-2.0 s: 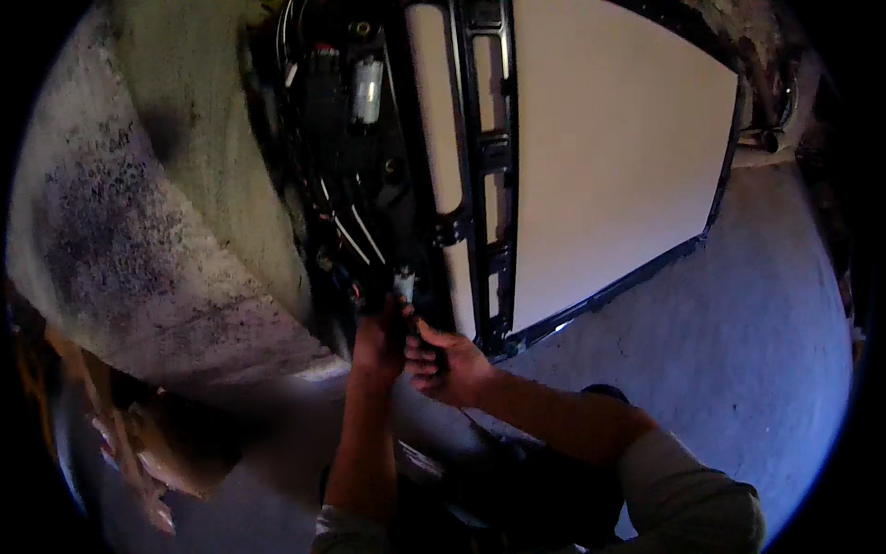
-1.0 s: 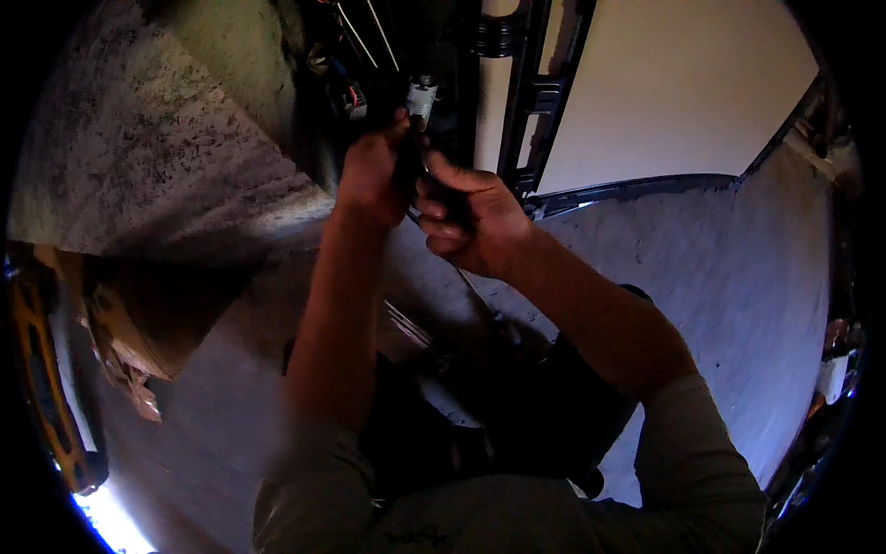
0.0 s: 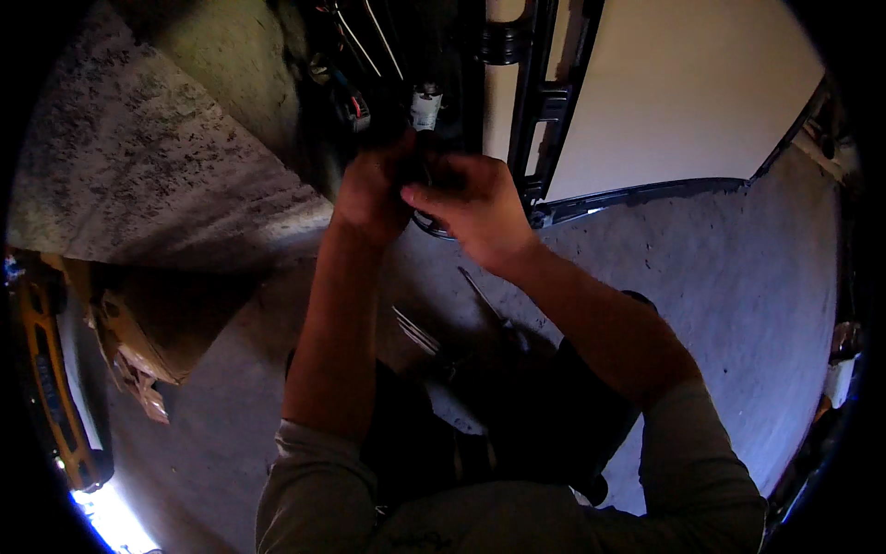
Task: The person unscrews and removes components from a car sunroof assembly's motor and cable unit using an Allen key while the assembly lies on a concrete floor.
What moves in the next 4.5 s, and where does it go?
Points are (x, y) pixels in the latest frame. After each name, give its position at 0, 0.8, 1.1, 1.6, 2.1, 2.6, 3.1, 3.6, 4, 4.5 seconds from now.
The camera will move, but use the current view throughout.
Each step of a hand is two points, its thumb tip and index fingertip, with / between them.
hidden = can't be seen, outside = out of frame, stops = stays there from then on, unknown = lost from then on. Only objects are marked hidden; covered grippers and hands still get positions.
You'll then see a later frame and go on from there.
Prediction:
right hand: (420, 182)/(425, 188) (438, 169)/(446, 191) (451, 158)/(435, 195) (429, 185)/(434, 202) (441, 176)/(439, 189) (424, 194)/(442, 190) (432, 182)/(438, 210) (462, 166)/(430, 190) (414, 183)/(428, 190) (417, 195)/(437, 189)

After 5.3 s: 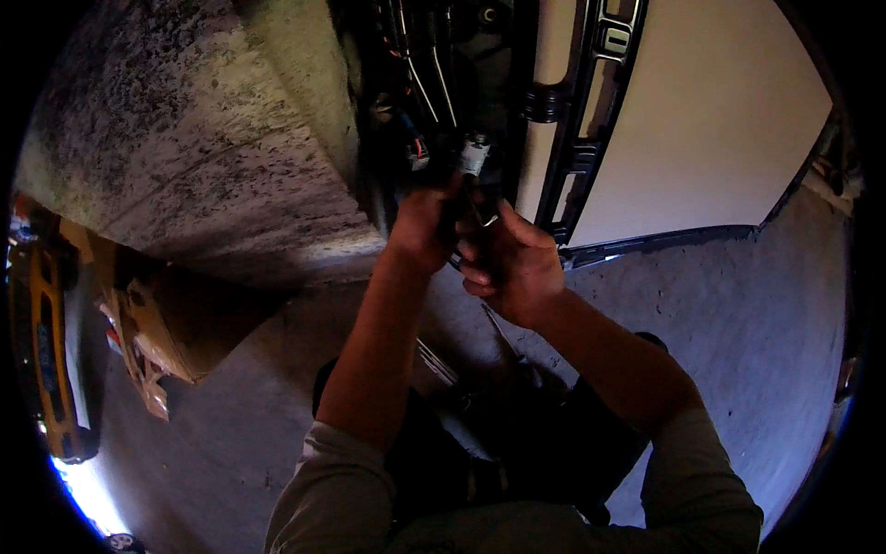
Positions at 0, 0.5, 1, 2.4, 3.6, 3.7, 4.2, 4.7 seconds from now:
L-shaped metal Allen key: (476, 211) (470, 222) (475, 212) (460, 219) (457, 214) (462, 214) (469, 215) (464, 225)
right hand: (496, 205)/(484, 231) (464, 242)/(482, 236) (466, 224)/(480, 238) (466, 223)/(459, 224) (457, 234)/(461, 235) (460, 226)/(466, 228) (468, 230)/(458, 222) (463, 230)/(459, 230)

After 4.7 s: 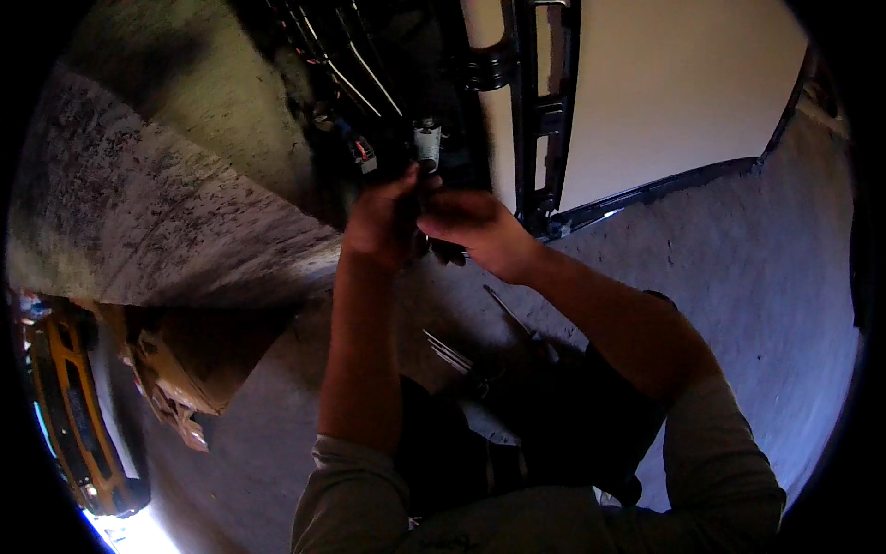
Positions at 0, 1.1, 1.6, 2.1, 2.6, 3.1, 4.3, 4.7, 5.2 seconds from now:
L-shaped metal Allen key: (425, 219) (428, 215) (429, 218) (440, 215) (428, 214) (426, 220) (396, 246) (423, 224) (425, 217)
left hand: (410, 171)/(423, 172) (405, 161)/(432, 170) (405, 162)/(422, 173) (410, 170)/(401, 154) (387, 191)/(400, 150) (378, 182)/(399, 152) (410, 304)/(410, 297) (426, 336)/(428, 333) (429, 327)/(430, 326)
right hand: (424, 225)/(422, 225) (412, 194)/(412, 187) (416, 194)/(420, 196) (430, 190)/(430, 195) (425, 189)/(424, 193) (411, 204)/(417, 210) (410, 256)/(408, 262) (416, 204)/(416, 210) (421, 192)/(407, 192)

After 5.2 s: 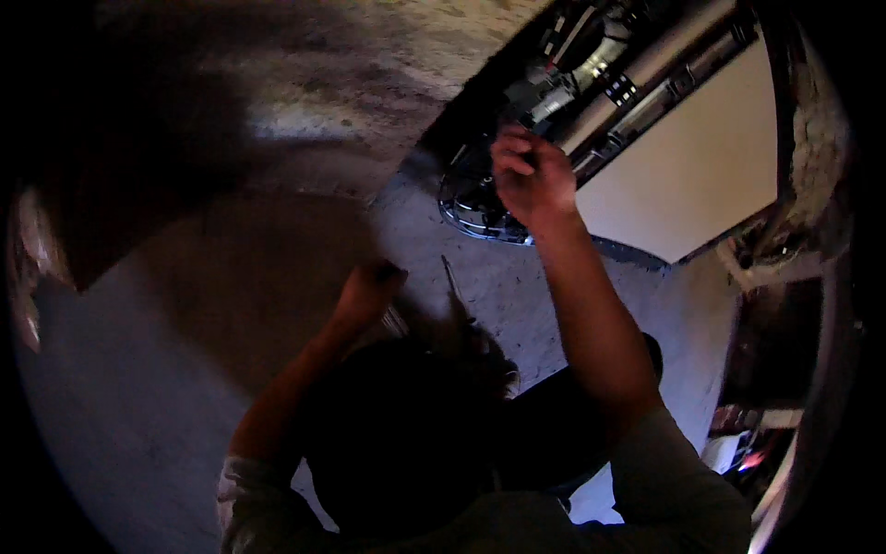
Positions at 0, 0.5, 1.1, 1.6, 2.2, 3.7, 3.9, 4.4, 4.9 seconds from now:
L-shaped metal Allen key: (515, 150) (486, 124) (477, 121) (457, 131) (472, 138) (516, 162) (505, 157) (504, 151) (501, 149)
left hand: (399, 272)/(391, 273) (482, 144)/(468, 151) (431, 131)/(431, 128) (478, 109)/(460, 120) (488, 107)/(478, 122) (494, 128)/(498, 135) (493, 139)/(491, 132) (478, 110)/(480, 111) (488, 110)/(481, 102)
right hand: (530, 127)/(516, 120) (502, 126)/(479, 116) (467, 135)/(437, 151) (448, 152)/(444, 159) (461, 165)/(456, 167) (526, 164)/(531, 187) (503, 166)/(513, 172) (514, 157)/(501, 181) (492, 169)/(492, 170)

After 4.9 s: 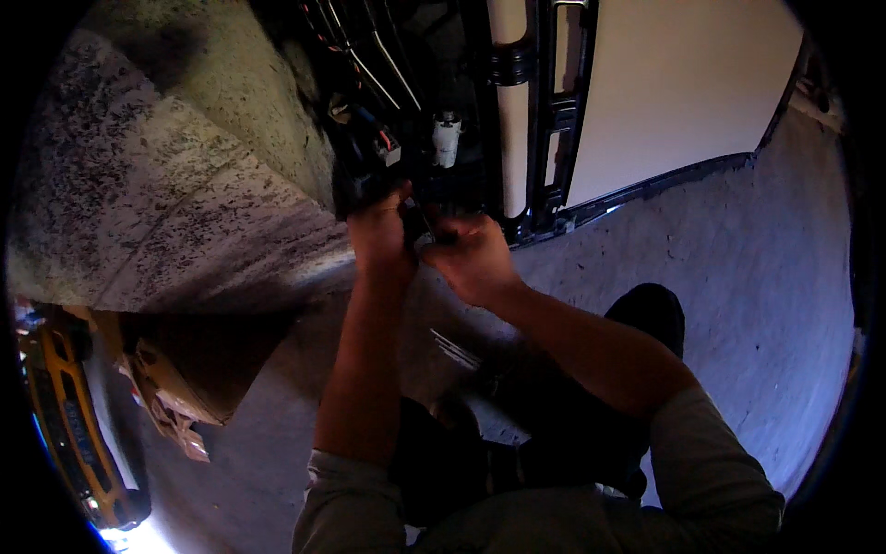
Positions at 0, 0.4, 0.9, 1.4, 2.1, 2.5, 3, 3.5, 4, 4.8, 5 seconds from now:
left hand: (405, 187)/(401, 177) (406, 187)/(392, 170) (406, 185)/(397, 172) (401, 178)/(390, 168) (395, 180)/(402, 178) (389, 191)/(391, 177) (401, 202)/(395, 186) (390, 197)/(392, 187) (386, 182)/(397, 178) (397, 204)/(381, 189) (392, 206)/(377, 187)
right hand: (423, 252)/(428, 249) (431, 252)/(434, 242) (435, 255)/(444, 238) (441, 223)/(452, 243) (430, 223)/(423, 230) (421, 254)/(422, 213) (414, 232)/(426, 234) (423, 240)/(436, 236) (402, 247)/(407, 250) (419, 267)/(424, 259) (415, 255)/(414, 254)

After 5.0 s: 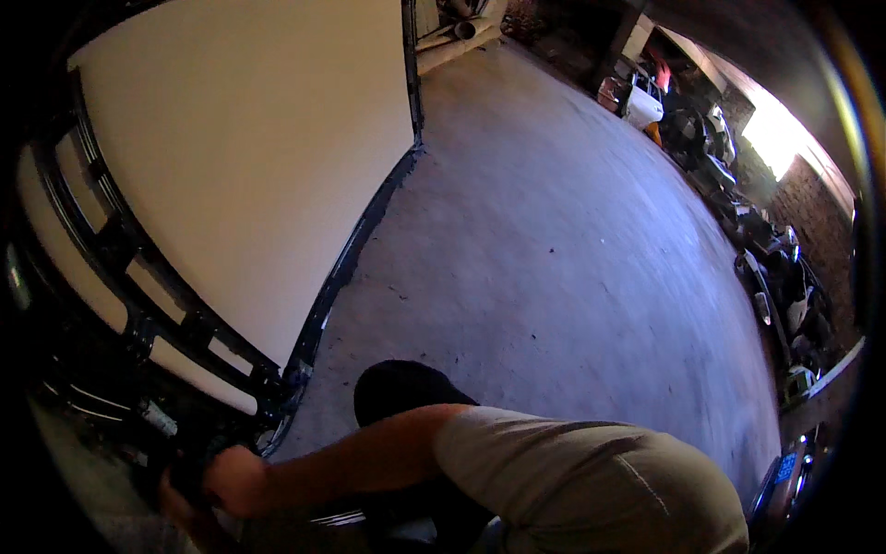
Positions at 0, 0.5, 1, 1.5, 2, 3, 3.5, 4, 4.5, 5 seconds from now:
L-shaped metal Allen key: hidden hidden hidden hidden hidden (205, 486) (201, 479) (216, 482) (201, 476) (213, 466)
left hand: (185, 472)/(168, 465) (175, 472)/(163, 465) (175, 470)/(169, 464) (177, 464)/(174, 463) (185, 470)/(176, 466) (172, 459)/(165, 448) (167, 456)/(169, 448) (182, 437)/(177, 428) (191, 424)/(194, 423) (184, 435)/(180, 433)
right hand: (223, 496)/(224, 495) (206, 494)/(204, 483) (207, 495)/(207, 486) (227, 501)/(205, 482) (216, 485)/(214, 475) (216, 491)/(221, 485) (206, 477)/(222, 488) (215, 482)/(215, 475) (201, 466)/(214, 484) (229, 484)/(219, 473)

